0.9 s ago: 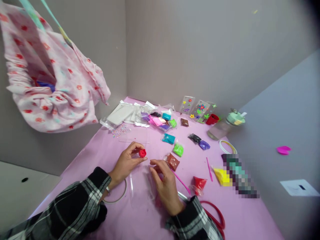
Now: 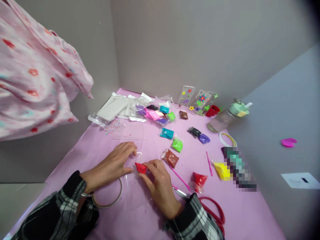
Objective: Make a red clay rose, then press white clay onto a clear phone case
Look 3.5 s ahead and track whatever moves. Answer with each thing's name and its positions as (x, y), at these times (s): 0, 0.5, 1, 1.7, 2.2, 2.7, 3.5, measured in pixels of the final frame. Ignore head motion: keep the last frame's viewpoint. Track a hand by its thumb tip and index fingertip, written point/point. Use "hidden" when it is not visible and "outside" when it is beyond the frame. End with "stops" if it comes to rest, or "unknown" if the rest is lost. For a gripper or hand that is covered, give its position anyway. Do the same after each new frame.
left hand: (135, 167)/(138, 159) (138, 170)/(140, 167) (138, 168)/(139, 166) (137, 167)/(140, 165) (139, 166)/(142, 162) (141, 167)/(142, 166) (142, 165)/(147, 161)
right hand: (141, 173)/(140, 166) (142, 173)/(142, 168) (139, 173)/(139, 166) (139, 170)/(138, 165) (139, 172)/(140, 161) (144, 175)/(141, 158) (143, 174)/(143, 155)

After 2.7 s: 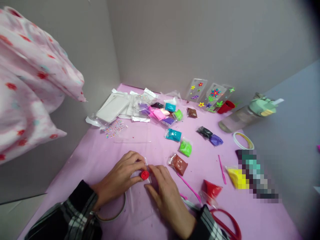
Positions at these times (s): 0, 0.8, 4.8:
red clay piece: (145, 175) (144, 173) (172, 159)
right hand: (150, 184)/(146, 167) (148, 184)/(148, 163) (167, 167)/(160, 157)

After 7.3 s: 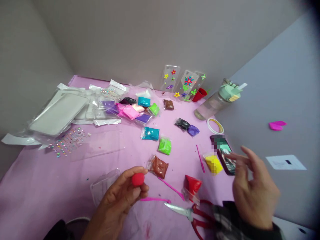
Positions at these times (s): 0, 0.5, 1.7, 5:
red clay piece: (138, 179) (141, 184) (152, 203) (219, 231)
large thin tape ring: (78, 229) (78, 229) (78, 229) (53, 220)
left hand: (142, 185)/(141, 171) (141, 184)/(141, 181) (155, 216)/(158, 195) outside/(55, 222)
right hand: (235, 162)/(239, 147) (229, 158)/(230, 146) (151, 212)/(145, 191) (223, 238)/(206, 224)

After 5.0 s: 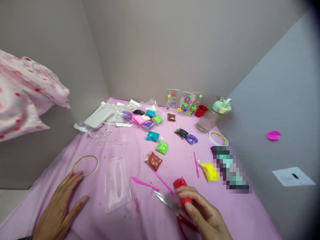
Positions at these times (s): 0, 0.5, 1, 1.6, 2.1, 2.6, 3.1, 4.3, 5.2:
red clay piece: (186, 201) (170, 216) (154, 207) (159, 196) (159, 201) (153, 197) (157, 190) (151, 200) (150, 188)
small bag of red clay: (180, 184) (180, 184) (180, 184) (170, 193) (164, 187) (157, 189) (164, 189) (153, 191) (151, 188)
left hand: (84, 195)/(83, 175) (106, 203)/(115, 183) (162, 203)/(161, 196) (163, 204)/(167, 189) (162, 205)/(166, 199) (154, 196)/(154, 195) (154, 191)/(155, 183) (153, 198)/(151, 200) (153, 191)/(145, 191)
right hand: (184, 201)/(179, 199) (171, 211)/(159, 209) (154, 220)/(159, 192) (173, 187)/(169, 184) (170, 190)/(169, 179) (165, 200)/(162, 208) (165, 193)/(162, 207) (160, 196)/(155, 207) (159, 197)/(154, 193)

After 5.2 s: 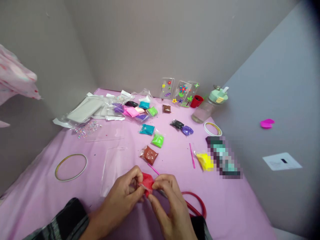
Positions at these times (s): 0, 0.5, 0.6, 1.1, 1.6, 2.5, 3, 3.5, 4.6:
red clay piece: (146, 185) (151, 194) (152, 193) (151, 186) (149, 190) (149, 186) (149, 186) hidden hidden
small bag of red clay: (147, 183) (154, 194) (155, 193) (152, 191) (153, 193) (156, 192) (155, 193) (157, 190) (150, 194)
left hand: (149, 188)/(141, 188) (149, 192)/(142, 204) (148, 193)/(141, 206) (143, 189)/(147, 193) (140, 190)/(142, 202) (146, 196)/(148, 198) (145, 196)/(141, 198) (147, 189)/(146, 190) (147, 183)/(143, 190)
right hand: (156, 194)/(151, 190) (152, 189)/(158, 194) (153, 188)/(158, 194) (157, 182)/(161, 193) (150, 201)/(149, 184) (152, 198)/(152, 186) (151, 198)/(153, 186) (154, 195)/(153, 185) (156, 196)/(155, 186)

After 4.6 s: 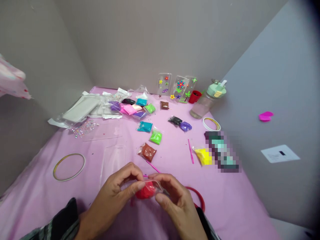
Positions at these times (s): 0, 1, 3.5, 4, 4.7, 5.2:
small bag of red clay: (149, 190) (146, 191) (140, 109) stops
small bag of white clay: (142, 96) (142, 96) hidden (147, 89) (175, 166) (171, 172)
left hand: (144, 180)/(141, 187) (144, 183)/(145, 193) unknown
right hand: (153, 192)/(153, 182) (155, 189)/(152, 193) unknown

